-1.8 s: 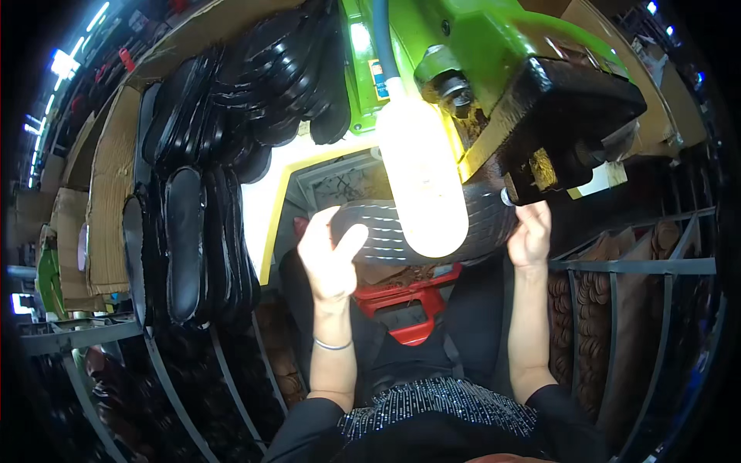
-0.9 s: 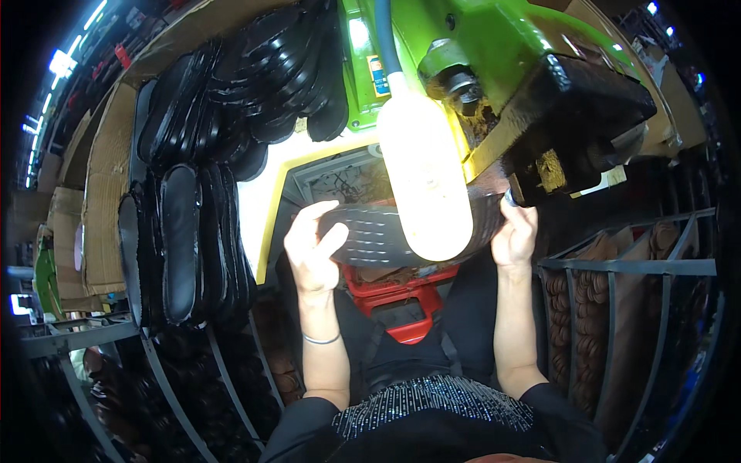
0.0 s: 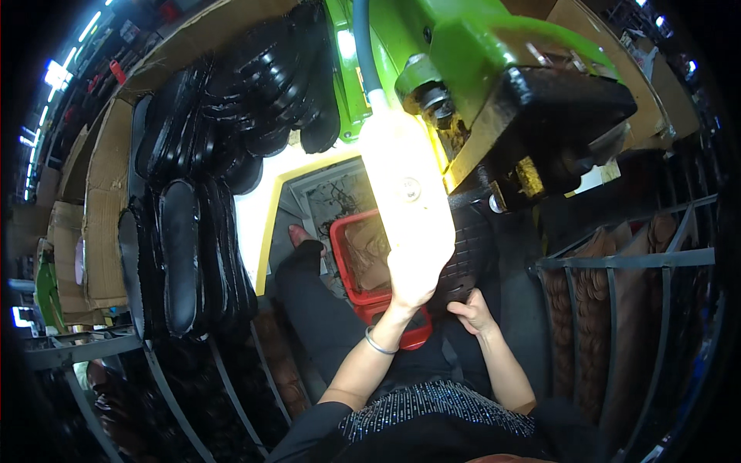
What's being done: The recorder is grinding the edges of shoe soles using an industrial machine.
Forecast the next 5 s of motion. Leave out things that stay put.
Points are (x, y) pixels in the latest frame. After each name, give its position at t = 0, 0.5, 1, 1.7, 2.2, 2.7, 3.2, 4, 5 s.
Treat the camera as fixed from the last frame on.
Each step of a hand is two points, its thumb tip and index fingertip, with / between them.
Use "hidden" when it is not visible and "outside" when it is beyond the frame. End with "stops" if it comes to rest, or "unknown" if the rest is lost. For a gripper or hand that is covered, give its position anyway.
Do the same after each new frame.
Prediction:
black shoe sole: (461, 249) (466, 231) (400, 254) (599, 206) (518, 59) stops
black shoe sole: (179, 255) (179, 255) (179, 255) (179, 255) (179, 248) (426, 288) (455, 267) (468, 232) (461, 257)
left hand: (448, 248)/(436, 225) (404, 259)/(386, 236) (349, 294)/(342, 286) (237, 305)/(215, 300) (193, 320)/(185, 306) (437, 303)/(391, 279) (456, 227)/(444, 226) (402, 249)/(384, 234) (430, 251)/(414, 234)
right hand: (446, 305)/(444, 285) (523, 209)/(535, 190) (423, 236)/(460, 193) (574, 242)/(592, 235) (460, 169)/(465, 159) (415, 308)/(420, 263) (431, 327)/(430, 292) (535, 216)/(540, 192) (483, 294)/(486, 285)

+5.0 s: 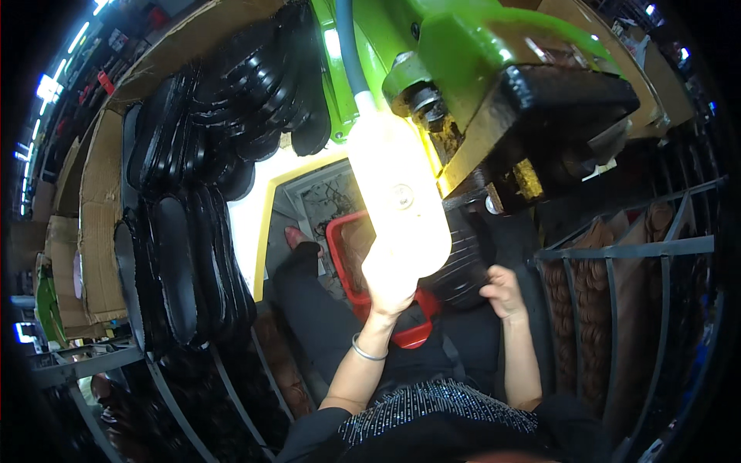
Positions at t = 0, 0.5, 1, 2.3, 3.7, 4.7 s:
black shoe sole: (457, 255) (458, 225) (392, 250) (449, 256) (568, 130) hidden
black shoe sole: (176, 269) (176, 269) (176, 269) (176, 269) (176, 269) (439, 275)
left hand: (425, 250)/(409, 234) (389, 237)/(373, 217) (323, 288)/(306, 290) (427, 293)/(417, 282) (202, 314)/(182, 303) (430, 255)/(405, 236)
right hand: (481, 291)/(484, 281) (523, 177)/(528, 167) (416, 239)/(441, 201) (467, 257)/(478, 233) (595, 174)/(613, 170) (442, 325)/(443, 298)

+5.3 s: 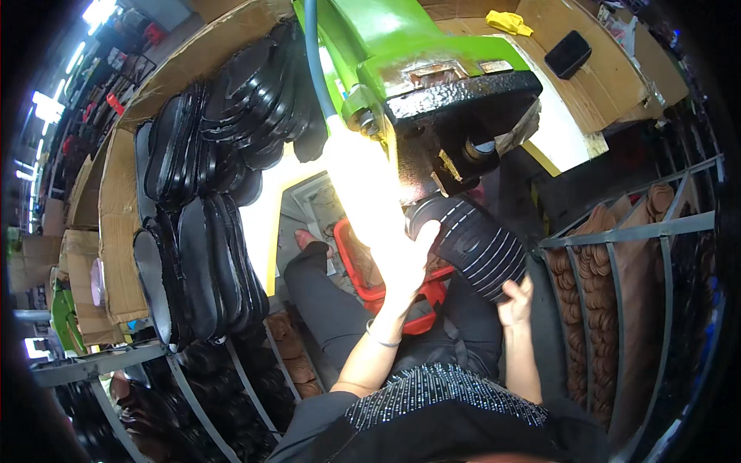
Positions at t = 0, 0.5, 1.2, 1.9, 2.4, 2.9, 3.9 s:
black shoe sole: (469, 243) (448, 223) (410, 242) (472, 228) (460, 228) (415, 228) (425, 238)
left hand: (427, 223)/(411, 222) (389, 237)/(376, 224) (413, 270)/(409, 248) (438, 238)/(423, 216) (436, 228)/(423, 217) (368, 238)/(351, 215) (420, 278)/(413, 265)
right hand: (505, 285)/(510, 254) (528, 196)/(531, 175) (427, 225)/(440, 198) (525, 233)/(531, 221) (522, 234)/(518, 221) (502, 187)/(502, 175) (425, 230)/(435, 207)

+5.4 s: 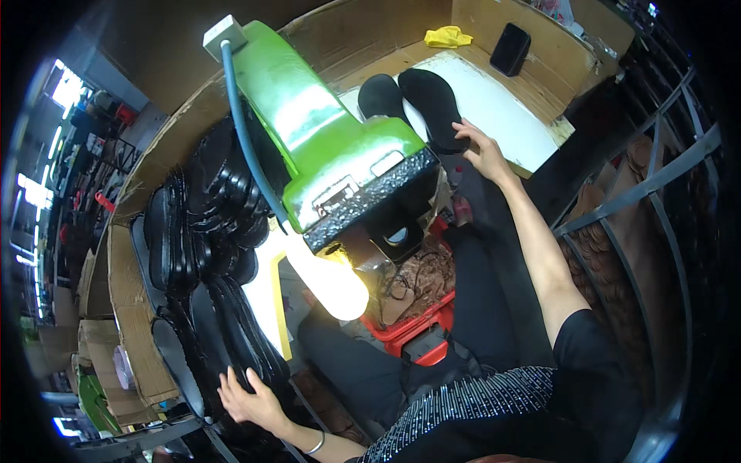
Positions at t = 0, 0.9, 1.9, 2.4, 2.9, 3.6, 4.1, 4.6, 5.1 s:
black shoe sole: (217, 338) (383, 340) (448, 276) (421, 263) (375, 295) (430, 283) (408, 274) (382, 297) (404, 283)
left hand: (249, 374)/(227, 371) (351, 384)/(343, 385) (417, 280)/(405, 271) (379, 283)/(367, 271) (320, 314)/(313, 303) (412, 271)/(395, 264) (361, 303)/(343, 293) (376, 332)/(366, 325) (407, 294)/(391, 283)
right hand: (467, 151)/(462, 138) (415, 301)/(412, 264) (520, 282)/(525, 254) (492, 183)/(492, 161) (413, 262)/(413, 232) (460, 312)/(453, 294) (469, 227)/(472, 212) (386, 276)/(396, 235) (418, 265)/(426, 244)

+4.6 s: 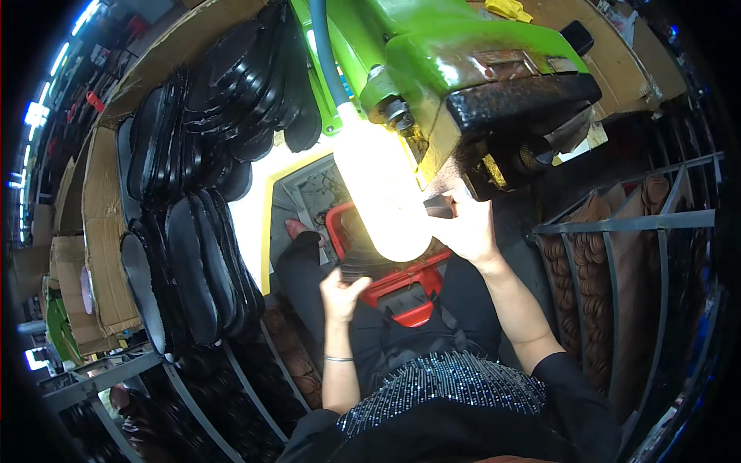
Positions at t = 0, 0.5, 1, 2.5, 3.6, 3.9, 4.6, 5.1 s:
black shoe sole: (394, 243) (433, 231) (427, 244) hidden hidden hidden hidden hidden
black shoe sole: (191, 270) (191, 270) (191, 270) (436, 259) (455, 211) (401, 222) (409, 219) (399, 241)
left hand: (369, 280)/(360, 269) (422, 246)/(408, 229) (396, 253)/(383, 246) (433, 248)/(407, 224) (396, 222)/(377, 207) (353, 230)/(336, 217) (351, 221)/(337, 200) (360, 274)/(357, 264)
right hand: (414, 219)/(435, 177) (447, 217)/(462, 196) (421, 229)/(442, 207) (433, 305)/(433, 291) (533, 156)/(534, 138) (498, 177)/(503, 160) (496, 172)/(500, 148) (428, 212)/(441, 192)

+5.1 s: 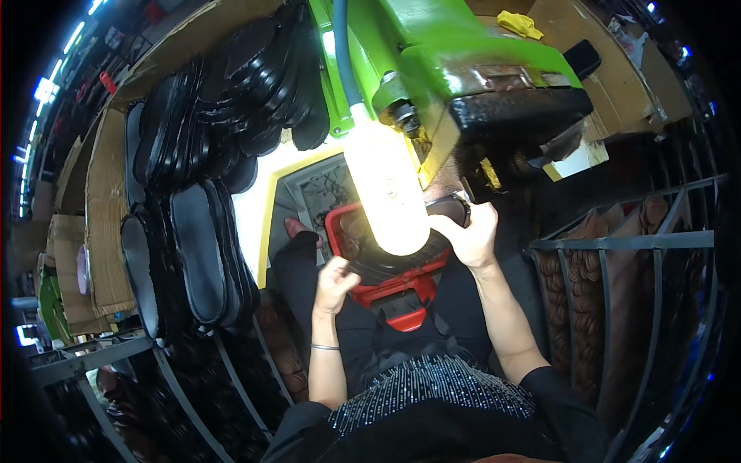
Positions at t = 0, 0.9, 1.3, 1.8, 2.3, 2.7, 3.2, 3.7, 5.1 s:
black shoe sole: (399, 243) (457, 230) (392, 240) (418, 240) (506, 73) (506, 73) hidden hidden hidden
black shoe sole: (198, 253) (198, 253) (198, 253) (198, 253) (198, 253) (197, 249) (419, 268) (452, 258) (492, 227)
left hand: (358, 274)/(355, 264) (404, 235)/(388, 214) (323, 260)/(315, 248) (426, 278)/(422, 265) (240, 287)/(204, 274) (224, 296)/(211, 286) (424, 280)/(364, 251) (446, 213)/(429, 230) (440, 229)/(423, 213)
right hand: (429, 217)/(443, 198) (519, 223)/(524, 211) (456, 210)/(467, 190) (403, 227)/(438, 198) (519, 132)/(517, 112) (463, 186)/(465, 179) (427, 298)/(435, 253) (435, 311)/(432, 278) (541, 243)/(550, 219)

